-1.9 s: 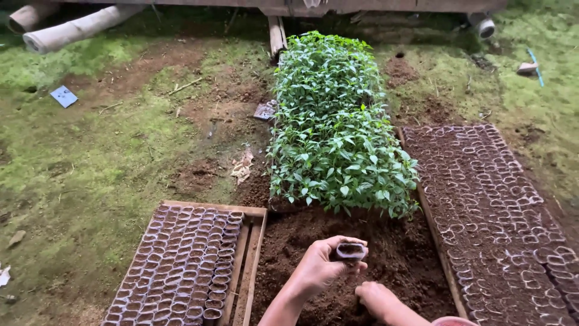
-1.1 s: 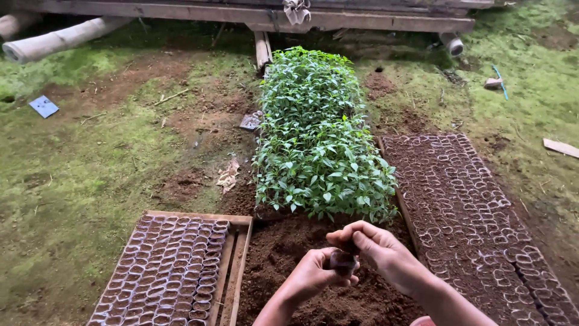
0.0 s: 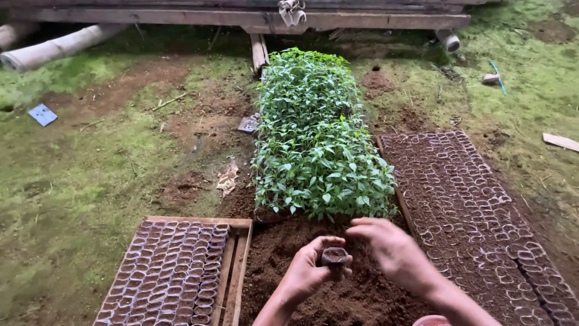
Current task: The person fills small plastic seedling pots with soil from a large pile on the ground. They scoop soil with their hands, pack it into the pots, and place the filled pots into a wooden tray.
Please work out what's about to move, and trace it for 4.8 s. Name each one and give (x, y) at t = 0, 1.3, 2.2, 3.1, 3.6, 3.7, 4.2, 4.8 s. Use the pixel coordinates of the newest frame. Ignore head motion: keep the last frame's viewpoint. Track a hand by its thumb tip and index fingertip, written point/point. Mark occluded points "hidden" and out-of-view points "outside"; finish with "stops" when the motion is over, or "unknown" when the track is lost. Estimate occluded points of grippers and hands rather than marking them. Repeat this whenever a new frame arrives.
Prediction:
small plastic seedling pot: (334, 258) (333, 275) (348, 280) (338, 268) (330, 262) (330, 261) (339, 268) (335, 264)
left hand: (348, 269)/(346, 245) (345, 276)/(353, 267) (339, 280)/(354, 260) (348, 284)/(356, 263) (339, 274)/(343, 255) (341, 274)/(345, 259) (350, 280)/(354, 265) (344, 281)/(348, 261)
right hand: (368, 244)/(347, 235) (357, 283)/(328, 259) (357, 267)/(351, 269) (356, 323)/(368, 313) (357, 259)/(351, 263) (361, 239)/(354, 242) (354, 242)/(340, 242) (371, 264)/(340, 257)

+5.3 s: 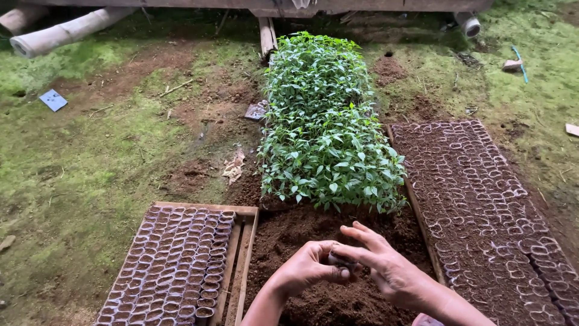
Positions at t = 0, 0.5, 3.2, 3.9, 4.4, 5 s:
small plastic seedling pot: (340, 261) (338, 263) (208, 323) (203, 322) hidden hidden
left hand: (348, 274)/(356, 254) (350, 271)/(355, 267) (212, 325)/outside (209, 322)/outside outside (279, 241)/(286, 201)
right hand: (383, 272)/(336, 248) (363, 278)/(334, 254) unknown

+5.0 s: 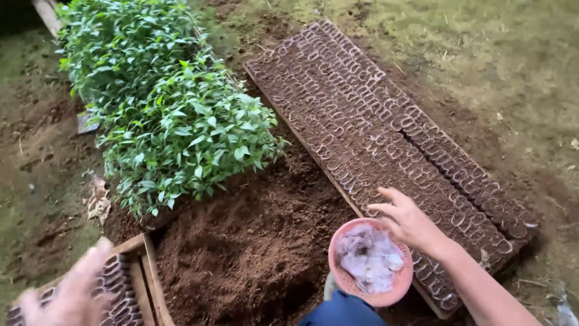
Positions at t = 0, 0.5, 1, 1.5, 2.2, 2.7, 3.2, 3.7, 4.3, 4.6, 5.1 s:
small plastic seedling pot: hidden hidden (363, 229) (233, 266) (220, 270) (226, 268) (225, 268) (229, 274) (243, 290) (245, 285) (231, 272)
left hand: (127, 294)/(107, 247) (166, 276)/(158, 219) (187, 306)/(184, 266) (232, 283)/(231, 249) (214, 274)/(215, 280) (225, 288)/(215, 277) (213, 277)/(214, 276) (216, 294)/(208, 267) (243, 300)/(234, 286) (237, 294)/(234, 285) (213, 292)/(217, 286)
right hand: (377, 220)/(366, 211) (368, 245)/(358, 235) (369, 228)/(369, 227) (249, 265)/(247, 265) (235, 289)/(221, 278) (230, 272)/(231, 272) (236, 289)/(225, 276) (258, 260)/(236, 265) (263, 266)/(228, 286) (265, 261)/(245, 275) (251, 253)/(223, 270)

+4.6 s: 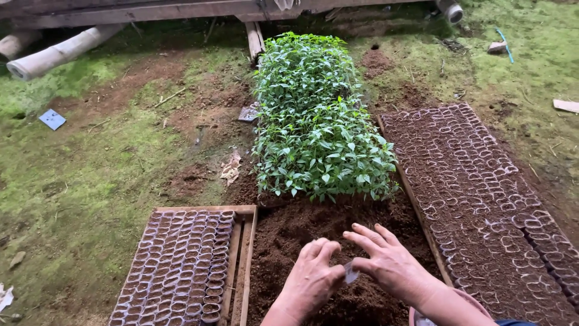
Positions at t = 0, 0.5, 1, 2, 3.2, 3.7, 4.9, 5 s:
small plastic seedling pot: (350, 273) (338, 258) (335, 252) (346, 261) (345, 259) (342, 262) (351, 281) (352, 282)
left hand: (343, 274)/(343, 267) (318, 266)/(323, 262) (327, 255)/(325, 259) (344, 261)/(340, 269) (343, 262)/(346, 259) (340, 268)/(343, 262) (351, 286)/(354, 277) (352, 287)/(354, 278)
right hand: (372, 263)/(351, 265) (369, 249)/(344, 249) (362, 274)/(357, 272) (367, 259)/(360, 252) (360, 253)/(351, 247) (363, 260)/(349, 242) (359, 280)/(355, 277) (362, 278)/(354, 278)

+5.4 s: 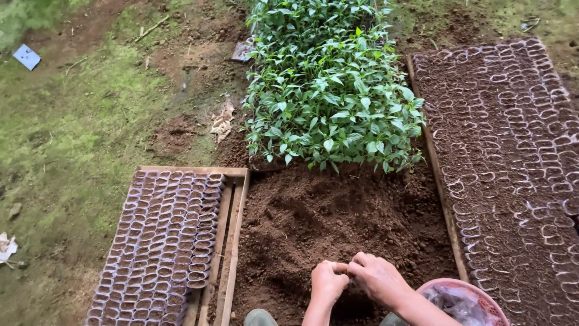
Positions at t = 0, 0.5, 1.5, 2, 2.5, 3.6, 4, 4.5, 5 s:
small plastic seedling pot: (346, 274) (328, 263) (299, 256) (300, 259) (295, 257) (293, 256) (288, 256) (294, 260) (303, 262)
left hand: (344, 279)/(352, 269) (347, 273)/(344, 251) (309, 257)/(307, 249) (309, 259)/(308, 252) (304, 259)/(299, 245) (302, 255)/(297, 244) (299, 257)/(293, 245) (304, 259)/(301, 249) (313, 262)/(311, 250)
right hand: (357, 273)/(348, 267) (341, 263)/(334, 258) (351, 239)/(348, 236) (332, 291)/(315, 273) (351, 246)/(343, 238) (366, 234)/(367, 233) (358, 261)/(349, 249) (338, 248)/(325, 241) (343, 246)/(339, 243)

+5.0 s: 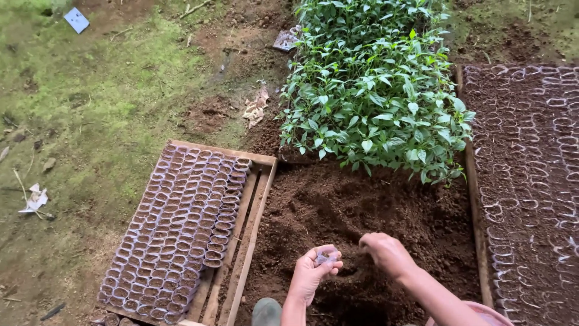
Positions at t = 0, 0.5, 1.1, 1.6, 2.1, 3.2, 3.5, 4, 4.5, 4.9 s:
small plastic seedling pot: (325, 259) (332, 260) (337, 252) (350, 259) (357, 264) (360, 265) (362, 260) (379, 264) (384, 259) (378, 266)
left hand: (335, 260)/(333, 248) (344, 265)/(341, 249) (347, 262)/(343, 237) (360, 263)/(357, 251) (370, 271)/(365, 255) (373, 275)/(370, 258) (376, 270)/(371, 253) (394, 274)/(393, 252) (378, 263)/(381, 243) (375, 249)/(389, 261)
right hand: (365, 250)/(361, 246) (361, 260)/(331, 258) (373, 292)/(363, 260) (404, 226)/(395, 230) (389, 220)/(381, 231) (379, 228)/(365, 243) (388, 258)/(366, 251) (394, 276)/(384, 257) (397, 271)/(394, 262) (393, 275)/(385, 266)

